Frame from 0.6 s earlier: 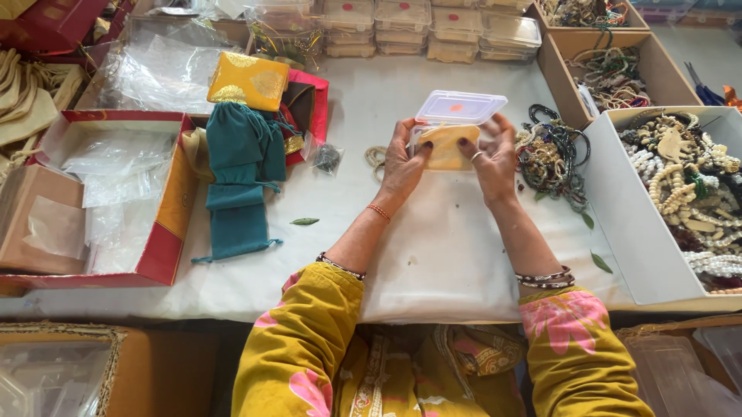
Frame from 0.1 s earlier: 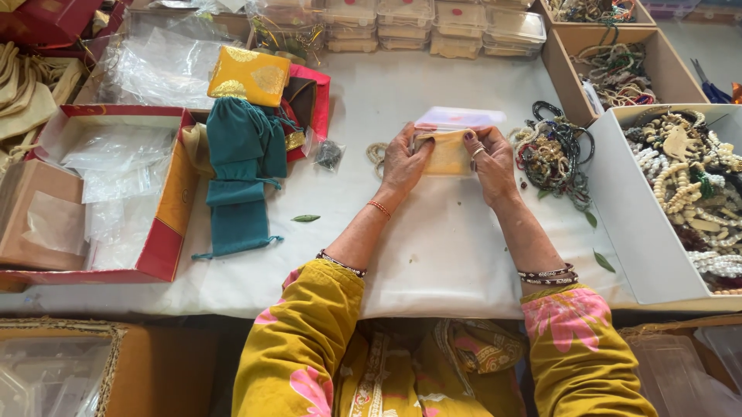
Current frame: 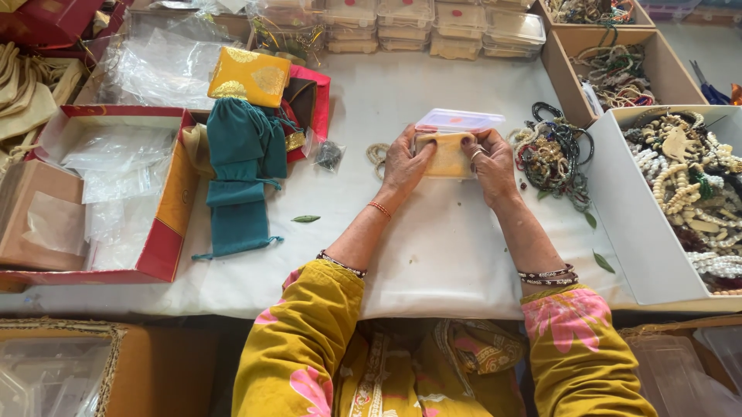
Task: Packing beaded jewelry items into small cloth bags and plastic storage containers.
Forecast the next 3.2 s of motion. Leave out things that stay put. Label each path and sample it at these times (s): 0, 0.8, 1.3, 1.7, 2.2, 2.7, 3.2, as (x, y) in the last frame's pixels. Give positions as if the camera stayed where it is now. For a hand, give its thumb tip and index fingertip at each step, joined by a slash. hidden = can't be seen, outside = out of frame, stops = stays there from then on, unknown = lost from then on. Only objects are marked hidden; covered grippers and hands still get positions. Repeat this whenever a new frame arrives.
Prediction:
clear plastic container with yellow cloth pouch: (448, 147) (442, 144) (451, 130) (452, 134) (450, 141) (440, 144) (439, 135)
left hand: (434, 139)/(434, 129) (410, 131)/(405, 99) (417, 117)/(426, 110) (437, 131)/(431, 112) (432, 129)/(435, 118) (403, 115)/(404, 118) (414, 133)/(402, 118)
right hand: (466, 136)/(468, 136) (477, 148)/(462, 119) (471, 145)/(465, 125) (468, 136)/(473, 123) (467, 137)/(474, 116) (474, 168)/(471, 134) (456, 155)/(469, 121)

